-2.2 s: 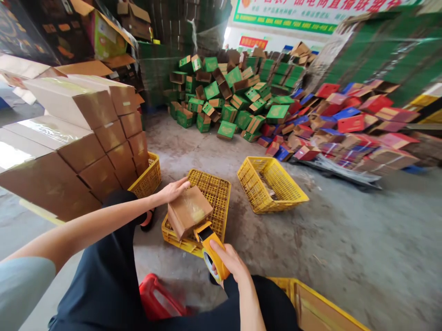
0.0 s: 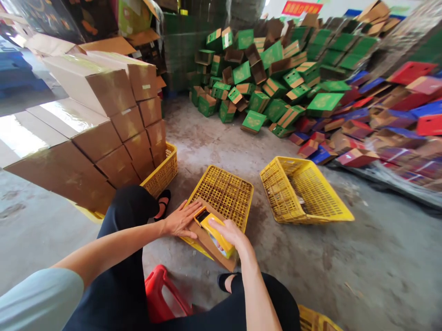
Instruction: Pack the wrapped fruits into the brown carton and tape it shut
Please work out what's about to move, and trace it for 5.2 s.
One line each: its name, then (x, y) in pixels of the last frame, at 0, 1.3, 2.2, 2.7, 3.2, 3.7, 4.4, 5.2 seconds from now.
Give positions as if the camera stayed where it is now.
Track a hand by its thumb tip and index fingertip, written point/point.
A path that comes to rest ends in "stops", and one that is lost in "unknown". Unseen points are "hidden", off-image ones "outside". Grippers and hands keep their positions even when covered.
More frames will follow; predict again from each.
small brown carton: (207, 235) (213, 235) (213, 236) (213, 237) (215, 235) (213, 234) (214, 235) (212, 223)
yellow tape dispenser: (217, 234) (233, 244) (238, 251) (241, 254) (247, 258) (251, 264) (258, 276) (244, 264)
left hand: (196, 239)/(203, 207) (199, 248)/(209, 216) (202, 255)/(216, 225) (206, 263)/(223, 233) (207, 262)/(223, 231) (213, 270)/(231, 239) (214, 268)/(231, 243) (212, 263)/(230, 234)
right hand: (208, 218)/(213, 235) (225, 233)/(228, 247) (231, 239)/(235, 256) (235, 241)/(239, 259) (239, 248)/(243, 265) (245, 254)/(247, 270) (253, 267)/(256, 279) (240, 252)/(239, 267)

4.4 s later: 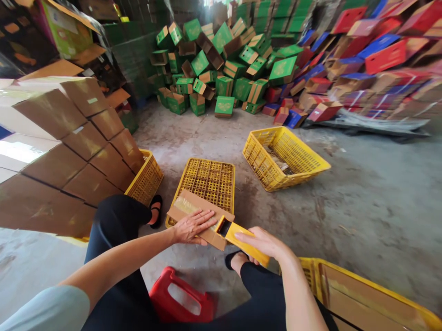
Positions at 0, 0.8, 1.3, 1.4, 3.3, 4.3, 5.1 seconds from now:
small brown carton: (200, 218) (194, 208) (195, 208) (195, 208) (196, 209) hidden (170, 218)
yellow tape dispenser: (242, 240) (228, 234) (239, 241) (238, 241) (241, 243) (223, 239) (195, 222)
left hand: (206, 248)/(216, 220) (204, 244)/(213, 212) (205, 244)/(215, 214) (206, 247)/(217, 216) (194, 205)/(192, 189) unknown
right hand: (236, 233)/(242, 244) (222, 225)/(225, 238) (232, 234)/(236, 243) (232, 234)/(237, 243) (232, 235)/(238, 247) (209, 227)/(225, 248) (188, 210)/(200, 227)

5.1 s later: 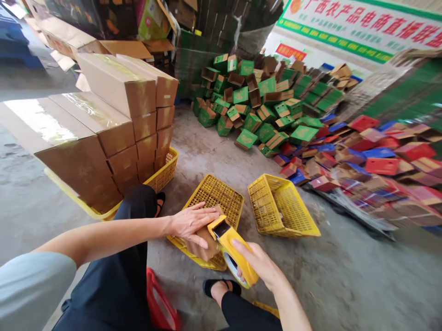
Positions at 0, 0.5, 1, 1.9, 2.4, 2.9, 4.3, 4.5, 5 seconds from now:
small brown carton: (206, 235) (207, 235) (208, 235) (215, 231) (215, 231) (216, 232) (211, 234) (208, 237) (205, 240)
yellow tape dispenser: (233, 251) (241, 271) (241, 275) (241, 283) (242, 288) (235, 289) (227, 282) (230, 282) (231, 264)
right hand: (232, 239)/(233, 256) (239, 255)/(237, 274) unknown

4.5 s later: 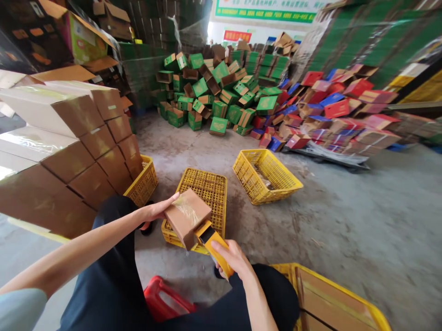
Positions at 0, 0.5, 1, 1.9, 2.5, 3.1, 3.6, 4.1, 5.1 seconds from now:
yellow tape dispenser: (215, 248) (210, 232) (191, 212) (200, 220) (204, 221) (207, 226) (209, 226) (214, 229) (220, 234)
left hand: (178, 192)/(186, 207) (168, 198)/(184, 210) (173, 208)/(177, 194) (179, 232)/(181, 204) (182, 236)/(187, 205) (191, 244)/(194, 211) (190, 243)/(194, 211) (194, 248)/(199, 215) (198, 253)/(205, 219)
right hand: (211, 240)/(213, 249) (204, 225)/(209, 238) (180, 204)/(186, 211) (192, 212)/(199, 223) (196, 214)/(203, 225) (199, 217)/(206, 230) (202, 219)/(208, 232) (206, 221)/(212, 235) (213, 226)/(219, 240)

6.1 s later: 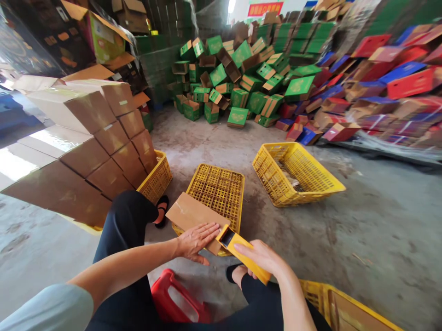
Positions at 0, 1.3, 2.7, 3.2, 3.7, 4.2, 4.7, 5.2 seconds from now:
small brown carton: (198, 222) (198, 219) (197, 224) (199, 231) (199, 227) (180, 216) (180, 212) (182, 210)
yellow tape dispenser: (243, 253) (255, 262) (245, 257) (259, 264) (228, 239) (214, 215) (207, 214) (223, 226)
left hand: (208, 267)/(219, 230) (214, 272)/(229, 243) (184, 197)/(181, 203) (182, 200)/(183, 208) (182, 195)/(188, 196) (184, 231)/(195, 194) (180, 229)/(193, 196) (179, 226)/(193, 197)
right hand: (235, 244)/(243, 259) (245, 252)/(254, 269) (236, 252)/(245, 261) (245, 254)/(259, 271) (216, 226)/(233, 247) (204, 205)/(215, 222) (198, 204)/(211, 222) (209, 212)/(224, 232)

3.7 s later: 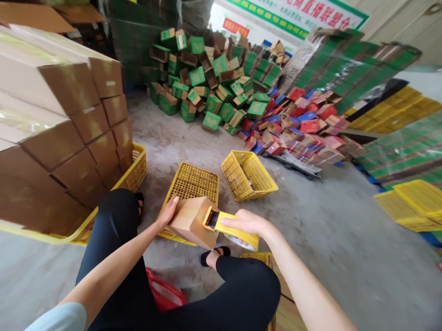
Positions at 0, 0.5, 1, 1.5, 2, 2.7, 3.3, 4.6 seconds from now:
small brown carton: (193, 222) (187, 214) (183, 211) (185, 209) (190, 209) (191, 205) (194, 204) (199, 219)
yellow tape dispenser: (231, 230) (217, 212) (213, 212) (226, 221) (228, 225) (230, 231) (226, 233) (233, 231)
left hand: (178, 194)/(180, 194) (193, 228)/(199, 194) (186, 226)/(195, 195) (185, 223)/(194, 197) (194, 237)/(206, 206) (192, 235)/(205, 207) (197, 235)/(211, 209) (188, 194)/(195, 209)
right hand: (221, 221)/(234, 235) (208, 204)/(218, 217) (206, 204)/(215, 218) (216, 210)/(224, 225) (219, 214)/(227, 228) (228, 223)/(229, 233) (229, 228)/(226, 233) (229, 225)/(230, 233)

